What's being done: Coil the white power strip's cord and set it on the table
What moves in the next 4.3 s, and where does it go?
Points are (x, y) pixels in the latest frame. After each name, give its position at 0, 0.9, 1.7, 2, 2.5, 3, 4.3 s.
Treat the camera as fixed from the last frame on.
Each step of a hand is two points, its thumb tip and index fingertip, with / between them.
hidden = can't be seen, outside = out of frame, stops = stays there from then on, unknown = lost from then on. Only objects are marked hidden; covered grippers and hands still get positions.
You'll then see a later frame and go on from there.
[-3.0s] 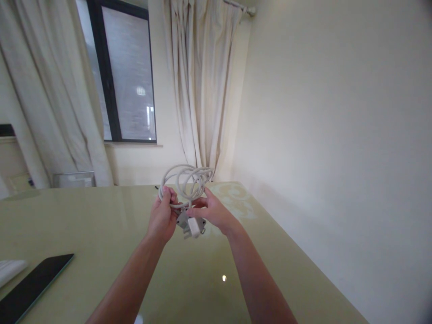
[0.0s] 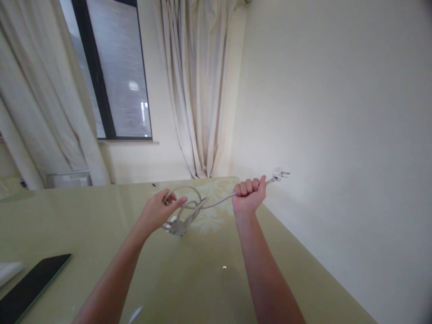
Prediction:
white power strip with cord: (178, 228) (185, 230) (184, 232) (187, 234) (178, 242) (177, 250) (183, 241)
left hand: (187, 200)/(177, 201) (187, 194)/(188, 193) (181, 185)/(185, 180) (177, 183)/(181, 179) (185, 187)/(188, 181) (181, 190)/(186, 188) (182, 185)/(183, 187)
right hand: (265, 172)/(255, 191) (226, 169)/(220, 178) (198, 183)/(196, 187) (198, 188)/(206, 187) (180, 198)/(189, 190) (177, 201)/(181, 191) (187, 189)/(187, 195)

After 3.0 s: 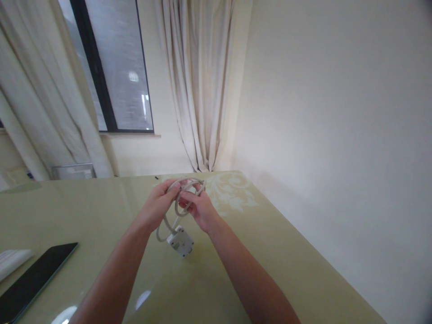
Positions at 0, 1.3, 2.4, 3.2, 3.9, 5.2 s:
white power strip with cord: (181, 242) (186, 234) (165, 242) (157, 250) (160, 215) (175, 214)
left hand: (185, 183)/(189, 181) (186, 178)/(186, 180) (157, 200)/(154, 202) (175, 193)/(178, 199) (151, 169)/(160, 173) (149, 181)/(142, 183)
right hand: (180, 193)/(184, 184) (190, 182)/(190, 188) (286, 150)/(261, 153) (245, 164)/(247, 155) (216, 174)/(213, 160) (202, 181)/(198, 179)

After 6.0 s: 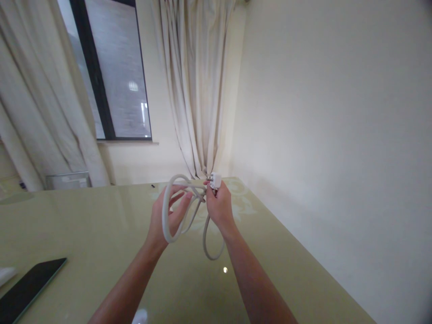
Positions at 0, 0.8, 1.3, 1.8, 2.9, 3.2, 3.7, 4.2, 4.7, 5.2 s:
white power strip with cord: (177, 209) (169, 218) (168, 216) (166, 209) (171, 217) (171, 214) (167, 215) (170, 215) (171, 213) (173, 209)
left hand: (191, 194)/(188, 190) (184, 195)/(187, 196) (184, 197)/(187, 199) (165, 184)/(170, 187) (178, 188)/(183, 193) (169, 184)/(173, 190) (174, 189)/(175, 190) (188, 197)/(193, 197) (188, 195)/(190, 196) (186, 195)/(194, 184)
right hand: (209, 184)/(205, 182) (201, 192)/(199, 193) (201, 194)/(199, 195) (215, 184)/(210, 188) (195, 185)/(204, 184) (192, 188)/(176, 199) (223, 170)/(219, 173) (191, 189)/(198, 188) (192, 197)/(194, 186) (190, 200)/(200, 186)

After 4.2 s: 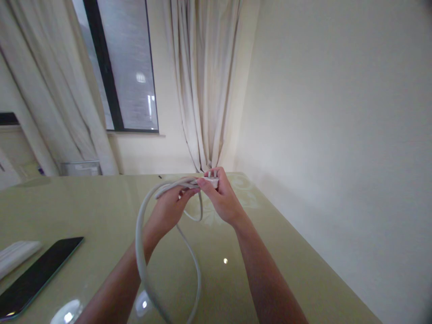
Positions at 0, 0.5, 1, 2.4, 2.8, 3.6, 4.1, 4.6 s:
white power strip with cord: (180, 203) (181, 201) (183, 197) (183, 200) (196, 203) (188, 201) (192, 209) (161, 186)
left hand: (197, 187)/(201, 188) (197, 185)/(198, 187) (196, 185)/(203, 175) (198, 192)/(200, 187) (175, 179)/(172, 176) (189, 198)/(182, 201) (186, 204)/(185, 209) (159, 186)/(165, 186)
right hand: (201, 179)/(207, 179) (202, 187)/(203, 177) (200, 189)/(209, 177) (196, 190)/(195, 190) (231, 169)/(227, 169) (240, 165)/(232, 165) (238, 173)/(230, 169) (228, 181)/(219, 186)

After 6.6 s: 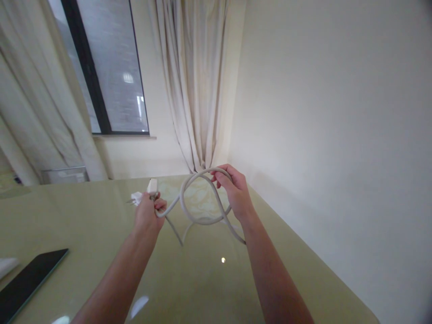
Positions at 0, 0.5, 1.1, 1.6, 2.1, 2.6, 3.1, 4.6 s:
white power strip with cord: (153, 187) (136, 191) (171, 183) (197, 181) (236, 147) (226, 151) (170, 169) (111, 190)
left hand: (157, 193)/(151, 193) (141, 192)/(136, 197) (175, 185)/(175, 191) (196, 190)/(191, 203) (176, 186)/(174, 189) (175, 180)/(184, 180) (174, 173)/(185, 173) (125, 181)/(124, 185)
right hand: (216, 173)/(212, 175) (195, 216)/(189, 203) (179, 212)/(179, 205) (207, 179)/(207, 180) (252, 157)/(247, 157) (241, 161)/(237, 171) (188, 188)/(186, 185) (267, 180)/(264, 182)

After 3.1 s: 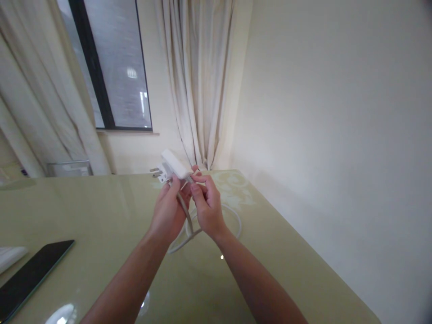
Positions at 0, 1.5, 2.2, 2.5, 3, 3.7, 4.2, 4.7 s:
white power strip with cord: (175, 165) (117, 184) (122, 205) (137, 206) (162, 184) (147, 207) (149, 214) (147, 209)
left hand: (180, 169)/(190, 169) (129, 176)/(128, 179) (133, 183)/(143, 196) (158, 186)/(156, 189) (173, 204)/(163, 207) (202, 242)/(193, 219) (212, 259)/(215, 257) (206, 269)/(210, 266)
right hand: (193, 184)/(190, 181) (271, 179)/(267, 181) (268, 221)/(264, 221) (249, 261)/(251, 263) (261, 250)/(246, 227) (226, 206)/(226, 206) (237, 241)/(228, 221) (224, 198)/(224, 199)

